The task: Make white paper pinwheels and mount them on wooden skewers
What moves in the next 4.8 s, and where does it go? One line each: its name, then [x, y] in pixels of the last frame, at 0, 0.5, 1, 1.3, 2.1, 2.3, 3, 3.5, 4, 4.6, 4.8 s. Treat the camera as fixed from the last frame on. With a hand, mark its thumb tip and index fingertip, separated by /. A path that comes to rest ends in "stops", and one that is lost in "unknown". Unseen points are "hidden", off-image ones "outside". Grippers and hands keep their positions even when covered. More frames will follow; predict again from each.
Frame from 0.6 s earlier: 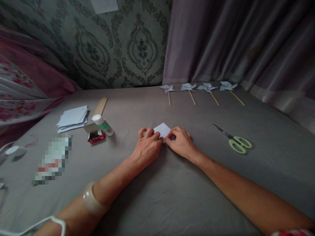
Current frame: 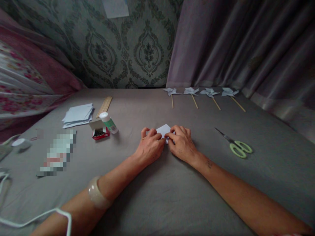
left hand: [164, 143]/[164, 144] [165, 145]/[162, 148] [167, 146]/[168, 141] [166, 146]/[171, 146] [159, 137]/[164, 138] [158, 140]/[164, 141] [160, 145]/[165, 144] [163, 144]/[164, 144] [163, 144]/[165, 144] stops
right hand: [170, 139]/[164, 139] [171, 133]/[165, 135] [181, 133]/[177, 130] [178, 136]/[174, 136] [170, 142]/[168, 143] [167, 146]/[167, 148] [168, 141]/[165, 144] [167, 139]/[165, 136] stops

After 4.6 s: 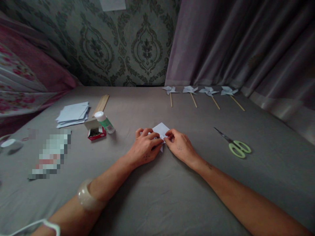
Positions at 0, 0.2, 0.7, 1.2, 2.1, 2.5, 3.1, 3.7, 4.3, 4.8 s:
white folded paper pinwheel: [161, 133] [161, 133] [161, 133] [161, 133] [159, 133] [160, 134] [159, 133] [163, 135] [165, 138] [163, 133]
left hand: [161, 144]/[165, 144] [161, 144]/[165, 144] [161, 145]/[166, 143] [161, 144]/[165, 143] [164, 148]/[162, 146] [164, 149]/[162, 146] [164, 149]/[162, 146] [164, 149]/[161, 146] [163, 149]/[166, 149] [155, 142]/[162, 142]
right hand: [166, 138]/[165, 135] [166, 138]/[165, 136] [165, 138]/[162, 138] [165, 138]/[161, 138] [166, 139]/[162, 139] [169, 135]/[164, 135] [164, 137]/[162, 138] [176, 130]/[173, 130] [175, 140]/[172, 141] [174, 139]/[167, 136]

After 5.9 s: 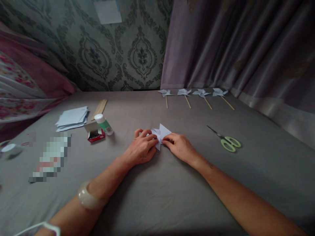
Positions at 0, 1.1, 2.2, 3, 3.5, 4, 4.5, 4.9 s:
left hand: [155, 146]/[160, 145] [157, 145]/[163, 143] [157, 146]/[163, 143] [157, 148]/[159, 147] [158, 150]/[157, 150] [154, 145]/[153, 147] [152, 138]/[153, 141] [152, 138]/[153, 141]
right hand: [163, 141]/[161, 142] [163, 137]/[163, 134] [162, 137]/[160, 137] [163, 139]/[160, 142] [162, 140]/[162, 144] [162, 138]/[163, 141] [168, 132]/[162, 132] [164, 137]/[159, 138]

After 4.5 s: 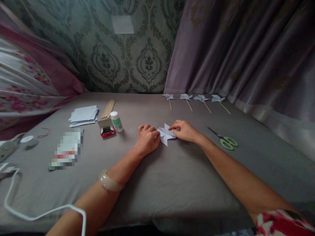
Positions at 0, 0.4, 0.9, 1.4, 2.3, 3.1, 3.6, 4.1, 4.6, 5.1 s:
left hand: [160, 135]/[160, 138] [160, 135]/[160, 138] [165, 139]/[157, 142] [158, 136]/[156, 138] [165, 133]/[165, 133] [167, 141]/[167, 144] [168, 141]/[168, 143] [168, 142]/[168, 142] [168, 142]/[170, 141] [168, 143]/[170, 141]
right hand: [174, 131]/[168, 130] [170, 135]/[165, 135] [184, 131]/[177, 128] [184, 136]/[177, 129] [171, 143]/[170, 145] [171, 137]/[168, 138] [171, 136]/[169, 134] [170, 134]/[169, 133] [170, 135]/[168, 136] [170, 135]/[166, 135]

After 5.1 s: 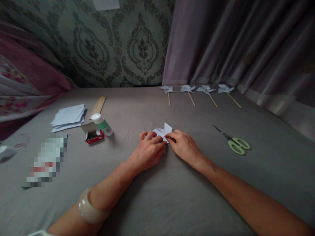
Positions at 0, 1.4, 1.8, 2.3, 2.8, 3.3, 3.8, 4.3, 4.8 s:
white folded paper pinwheel: [164, 134] [162, 138] [164, 136] [162, 136] [161, 136] [163, 136] [158, 140] stops
left hand: [165, 149]/[167, 145] [151, 131]/[152, 134] [147, 130]/[148, 134] [146, 131]/[148, 134] [147, 132]/[150, 133] [145, 132]/[146, 131] [138, 144]/[141, 143] [75, 144]/[80, 140] [89, 132]/[85, 129]
right hand: [167, 138]/[164, 138] [167, 140]/[165, 143] [172, 128]/[166, 128] [167, 139]/[162, 137] [168, 140]/[163, 139] [160, 150]/[164, 149] [156, 156]/[155, 150] [158, 161]/[158, 157] [160, 160]/[158, 155]

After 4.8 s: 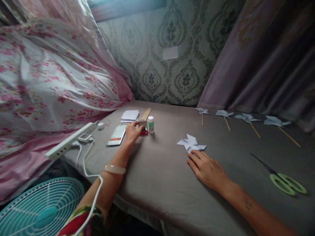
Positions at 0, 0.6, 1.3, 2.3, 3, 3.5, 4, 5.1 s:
left hand: [142, 125]/[140, 123] [136, 127]/[139, 123] [140, 129]/[142, 128] [136, 127]/[139, 125] [136, 130]/[141, 126] [139, 129]/[142, 128] [140, 130]/[142, 131] [142, 125]/[142, 127]

